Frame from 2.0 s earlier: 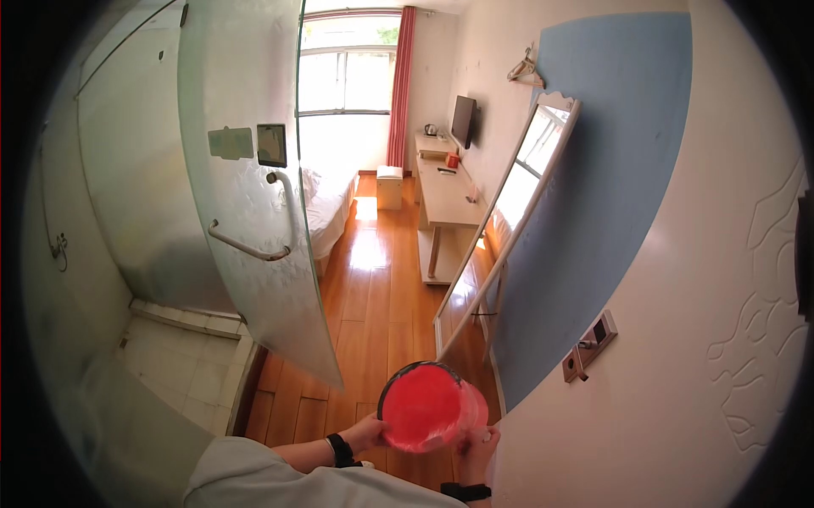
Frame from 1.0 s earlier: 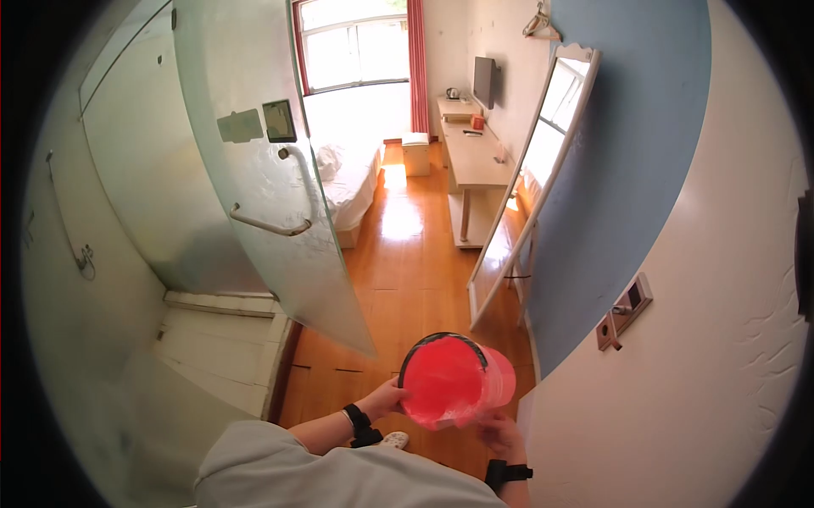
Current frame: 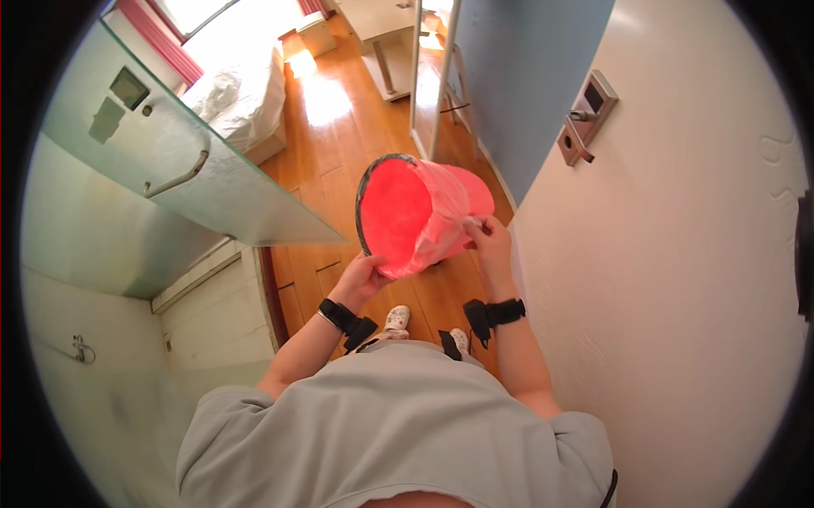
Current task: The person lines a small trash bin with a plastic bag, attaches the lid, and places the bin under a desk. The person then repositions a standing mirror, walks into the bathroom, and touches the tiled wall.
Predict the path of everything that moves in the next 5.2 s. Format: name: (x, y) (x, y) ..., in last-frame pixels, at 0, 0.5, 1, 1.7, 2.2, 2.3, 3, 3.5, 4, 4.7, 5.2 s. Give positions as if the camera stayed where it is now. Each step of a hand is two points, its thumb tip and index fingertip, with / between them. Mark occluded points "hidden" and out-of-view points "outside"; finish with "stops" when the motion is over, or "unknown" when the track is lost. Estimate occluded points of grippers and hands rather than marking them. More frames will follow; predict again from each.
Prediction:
red trash bin: (420, 213) (434, 197) (433, 193) (428, 190) (433, 191) (433, 191) (433, 192) (431, 198) (432, 199) (432, 206) (412, 198)
clear plastic bin liner: (439, 217) (450, 202) (447, 198) (441, 193) (453, 195) (454, 195) (451, 196) (455, 202) (459, 201) (456, 209) (435, 198)
left hand: (387, 256)/(391, 242) (398, 242)/(404, 232) (395, 239)/(401, 232) (393, 236)/(400, 226) (396, 236)/(403, 227) (398, 236)/(404, 226) (396, 235)/(400, 225) (397, 241)/(400, 225) (396, 243)/(400, 229) (399, 249)/(400, 235) (386, 240)/(387, 227)
right hand: (469, 220)/(468, 222) (485, 202)/(480, 199) (475, 207)/(477, 204) (480, 205)/(474, 193) (485, 196)/(483, 195) (488, 196)/(486, 196) (484, 208)/(484, 212) (486, 202)/(483, 199) (486, 216)/(485, 208) (479, 225)/(476, 213) (456, 196)/(454, 196)

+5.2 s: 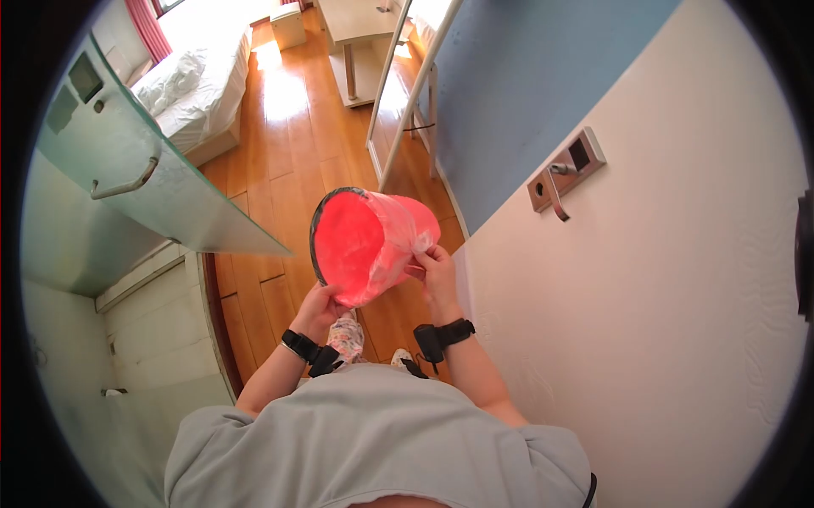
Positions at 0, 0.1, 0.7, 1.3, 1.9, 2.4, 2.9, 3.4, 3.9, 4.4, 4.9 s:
red trash bin: (371, 243) (366, 231) (324, 181) (325, 179) (333, 189) (323, 190) (315, 206) (363, 227) (413, 252) (420, 261) (398, 245)
clear plastic bin liner: (396, 244) (391, 229) (341, 183) (343, 179) (352, 189) (343, 187) (332, 205) (365, 235) (406, 255) (413, 260) (393, 244)
black bin lid with frame: (378, 276) (378, 276) (378, 276) (378, 276) (378, 276) (378, 276) (378, 276) (378, 276) (372, 272) (364, 273) (340, 267)
left hand: (342, 284)/(343, 268) (337, 271)/(339, 257) (297, 214)/(301, 205) (306, 215)/(306, 207) (318, 221)/(315, 213) (309, 221)/(305, 216) (303, 231)/(299, 226) (342, 223)/(351, 216) (353, 230)/(343, 236) (338, 239)/(340, 243) (337, 246)/(336, 246)
right hand: (419, 246)/(417, 246) (413, 232)/(412, 230) (355, 192)/(356, 192) (364, 176)/(361, 174) (370, 182)/(370, 184) (358, 186)/(354, 186) (362, 198)/(360, 200) (378, 211)/(378, 199) (439, 243)/(440, 238) (441, 263)/(443, 261) (419, 249)/(423, 245)

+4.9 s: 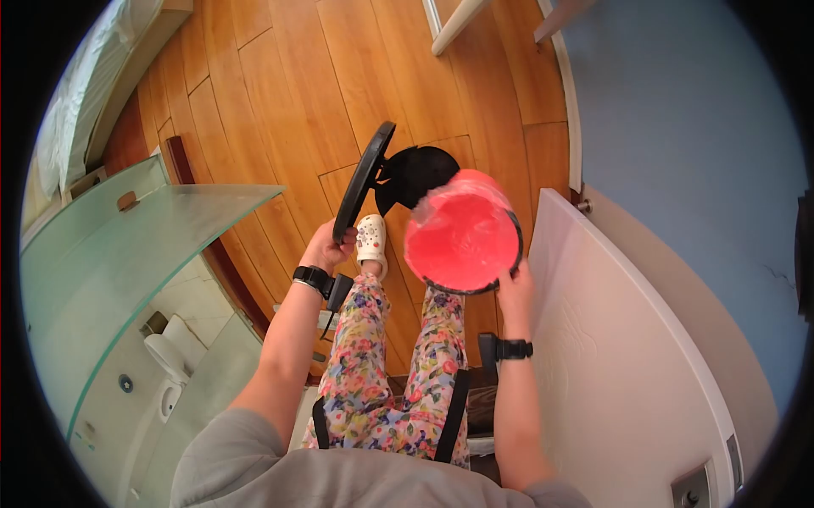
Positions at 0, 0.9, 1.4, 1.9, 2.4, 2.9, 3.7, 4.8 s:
red trash bin: (464, 236) (426, 197) (432, 153) hidden hidden hidden outside hidden
clear plastic bin liner: (455, 231) (420, 197) hidden hidden hidden hidden hidden hidden
black bin lid with frame: (364, 182) (378, 194) (419, 197) (169, 424) hidden hidden hidden hidden
left hand: (346, 215)/(343, 222) (349, 215)/(358, 216) (386, 225)/(385, 223) (311, 219)/(310, 211) (108, 51)/(116, 52) unknown
right hand: (503, 264)/(511, 249) (456, 211)/(478, 199) (478, 291)/(485, 283) (492, 335)/(506, 313) outside unknown

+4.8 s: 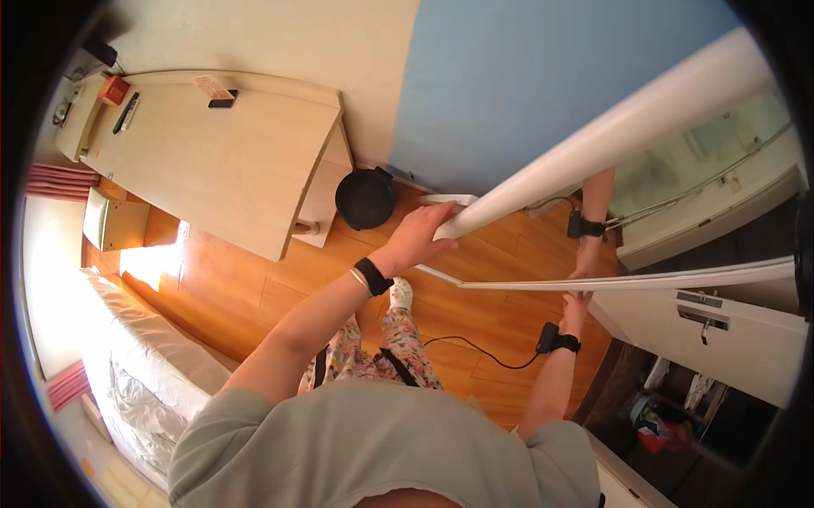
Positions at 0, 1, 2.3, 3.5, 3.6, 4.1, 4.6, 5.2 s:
white-framed standing mirror: (623, 222) (572, 154) (531, 152) hidden hidden hidden hidden hidden
left hand: (449, 241)/(449, 201) (422, 195)/(426, 170) (501, 310)/(503, 299) (617, 380)/(616, 376) (613, 389)/(611, 385) (590, 447)/(589, 442) (536, 505)/(533, 503) outside
right hand: (565, 296)/(588, 285) (539, 260)/(547, 248) (466, 422)/(468, 419) (547, 453)/(540, 452) (543, 458)/(536, 457) (513, 496)/(505, 494) (491, 503)/(482, 499) outside

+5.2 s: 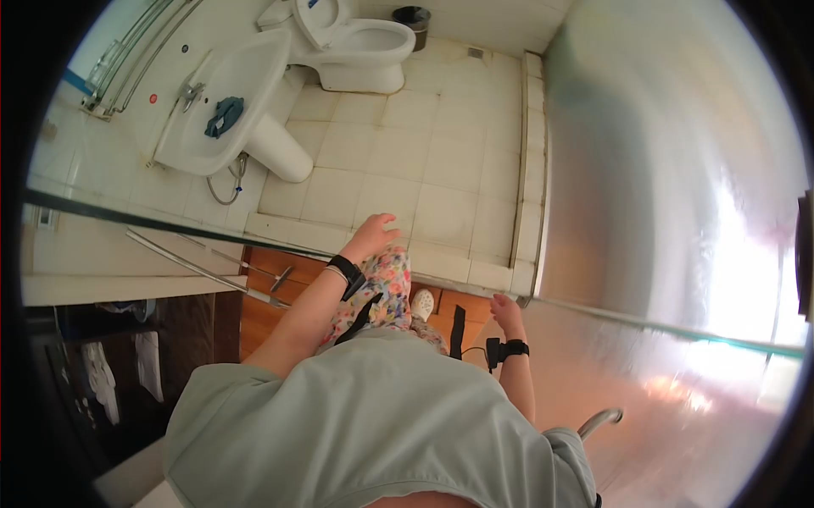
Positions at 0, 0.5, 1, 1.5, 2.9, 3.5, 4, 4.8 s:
left hand: (399, 233)/(392, 220) (379, 179)/(369, 177) (366, 190)/(361, 198) (386, 249)/(383, 255) (397, 237)/(395, 241) (396, 244)/(394, 248) (386, 216)/(385, 219) (396, 236)/(395, 239)
right hand: (490, 301)/(493, 295) (484, 204)/(486, 199) (435, 136)/(432, 126) (412, 156)/(412, 146) (400, 155)/(400, 154) (397, 168)/(396, 168) (401, 154)/(397, 152) (401, 165)/(401, 165)

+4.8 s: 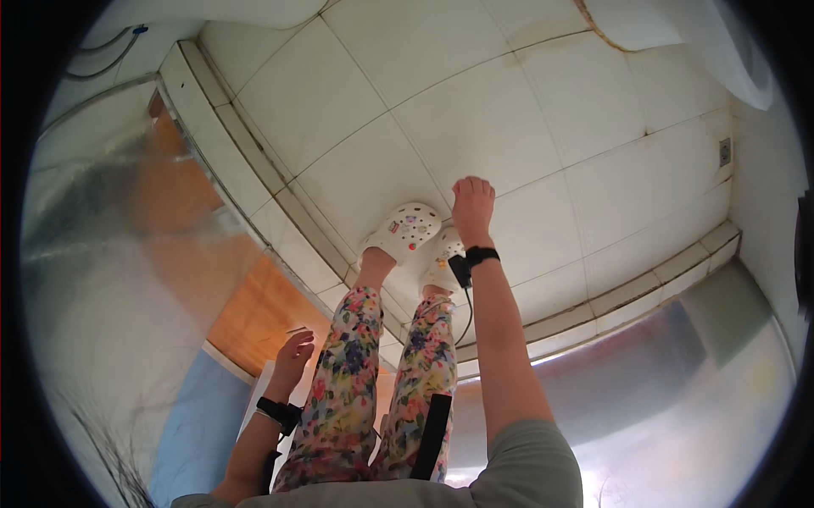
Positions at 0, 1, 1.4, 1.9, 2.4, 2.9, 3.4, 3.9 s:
right hand: (456, 188)/(456, 187) (447, 184)/(447, 181) (439, 188)/(436, 173) (455, 183)/(456, 162) (452, 186)/(454, 165) (443, 189)/(438, 168) (438, 183)/(449, 168) (459, 168)/(460, 166)

